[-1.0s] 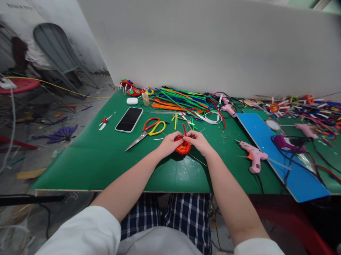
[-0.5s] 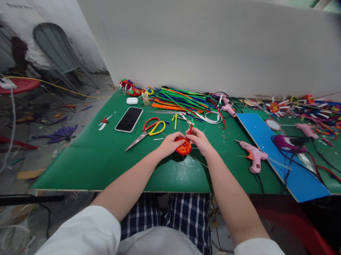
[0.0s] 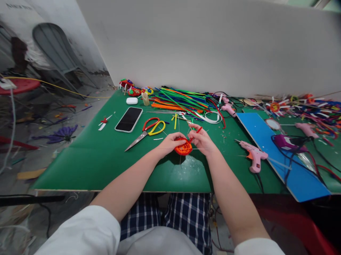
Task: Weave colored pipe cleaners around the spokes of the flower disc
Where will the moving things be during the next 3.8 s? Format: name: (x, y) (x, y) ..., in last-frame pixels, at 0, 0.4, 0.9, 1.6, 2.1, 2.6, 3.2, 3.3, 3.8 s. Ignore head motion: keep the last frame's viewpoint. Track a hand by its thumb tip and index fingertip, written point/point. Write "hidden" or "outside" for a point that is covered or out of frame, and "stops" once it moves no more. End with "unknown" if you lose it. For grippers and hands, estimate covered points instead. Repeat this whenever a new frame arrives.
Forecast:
orange woven flower disc with spokes: (183, 148) (183, 148) (183, 149) (183, 148) (182, 146) (180, 143) stops
left hand: (187, 142)/(186, 139) (187, 143)/(187, 141) (187, 143)/(187, 141) (187, 142)/(187, 142) (186, 140)/(187, 141) (184, 139)/(186, 139) (182, 135)/(182, 135) stops
right hand: (193, 134)/(190, 125) (193, 135)/(190, 122) (194, 137)/(190, 121) (193, 135)/(191, 121) (190, 139)/(191, 137) (188, 138)/(188, 136) (188, 136)/(187, 135) stops

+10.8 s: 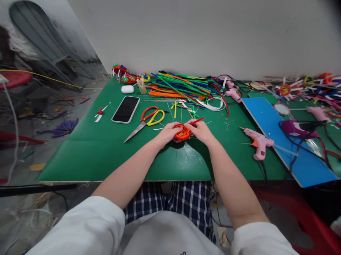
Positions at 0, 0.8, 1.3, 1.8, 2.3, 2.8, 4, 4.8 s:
red pipe cleaner: (196, 122) (196, 121) (195, 122) (196, 120) (198, 120) (196, 123) (192, 125) (188, 126)

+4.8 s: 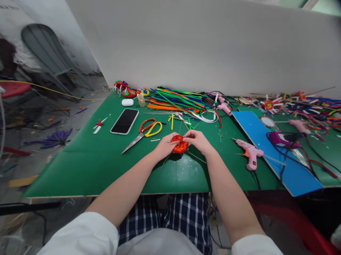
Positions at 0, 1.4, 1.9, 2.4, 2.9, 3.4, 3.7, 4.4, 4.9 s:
orange woven flower disc with spokes: (179, 145) (179, 143) (179, 144) (180, 148) (181, 148) (177, 139) (175, 137) (173, 137) (176, 139)
red pipe cleaner: (185, 137) (191, 129) (191, 130) (190, 131) (183, 131) (193, 133) (190, 134) (185, 139) (187, 136)
left hand: (181, 141)/(182, 138) (180, 139)/(181, 137) (182, 140)/(182, 136) (184, 143)/(187, 141) (184, 143)/(187, 141) (179, 134)/(179, 132) (177, 132)/(176, 130) (175, 132)/(175, 130) (177, 135)/(177, 131)
right hand: (184, 140)/(184, 138) (188, 133)/(184, 135) (188, 134)/(186, 135) (188, 137)/(188, 139) (186, 138)/(187, 138) (187, 134)/(187, 134) (186, 135)/(185, 134) stops

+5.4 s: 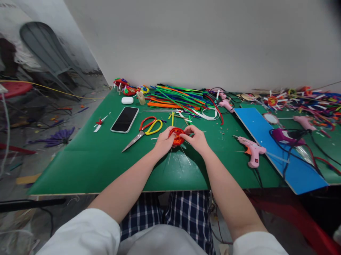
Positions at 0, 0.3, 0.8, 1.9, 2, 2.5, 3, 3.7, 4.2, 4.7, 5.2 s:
orange woven flower disc with spokes: (176, 137) (178, 137) (179, 137) (172, 134) (172, 134) (175, 135) (172, 134) (181, 137) (178, 144) (178, 144) (179, 150)
red pipe cleaner: (186, 132) (185, 132) (190, 130) (185, 136) (185, 136) (186, 135) (182, 135) (189, 135) (179, 135) (178, 135) (180, 141)
left hand: (177, 133)/(179, 130) (178, 133)/(180, 130) (179, 133)/(180, 130) (174, 131)/(174, 128) (174, 131)/(174, 128) (175, 131)/(176, 128) (171, 128)/(171, 126) (177, 132)/(182, 128) (182, 138)/(179, 136) (181, 138)/(180, 136) (183, 144)/(183, 144)
right hand: (183, 135)/(184, 133) (184, 133)/(184, 132) (188, 131)/(187, 130) (184, 134)/(184, 135) (184, 133)/(183, 134) (186, 132)/(184, 133) (181, 136)/(179, 133) (188, 133)/(187, 133) (187, 133)/(185, 134) (185, 137)/(184, 137) (186, 144)/(185, 142)

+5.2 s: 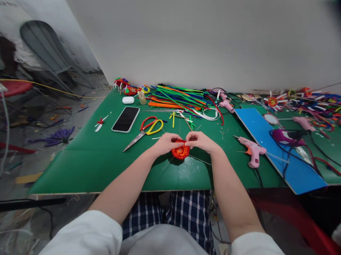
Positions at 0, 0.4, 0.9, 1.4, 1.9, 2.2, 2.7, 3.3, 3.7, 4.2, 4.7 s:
orange woven flower disc with spokes: (180, 150) (181, 148) (180, 149) (180, 150) (180, 156) (182, 158) (178, 162) (174, 166) (172, 166) (170, 137) (171, 125)
left hand: (184, 144)/(184, 143) (184, 144)/(183, 140) (184, 144)/(182, 140) (184, 146)/(182, 143) (185, 151)/(183, 148) (186, 151)/(186, 150) (183, 157)/(182, 157) (176, 160)/(175, 159) (173, 158)/(172, 158) (170, 132)/(169, 134) (168, 122)/(170, 118)
right hand: (187, 144)/(186, 142) (186, 141)/(185, 140) (188, 141)/(184, 139) (185, 143)/(184, 143) (186, 150)/(188, 153) (190, 151)/(192, 157) (184, 158)/(188, 165) (179, 157)/(183, 165) (176, 155)/(180, 162) (183, 139)/(180, 148) (178, 119)/(177, 128)

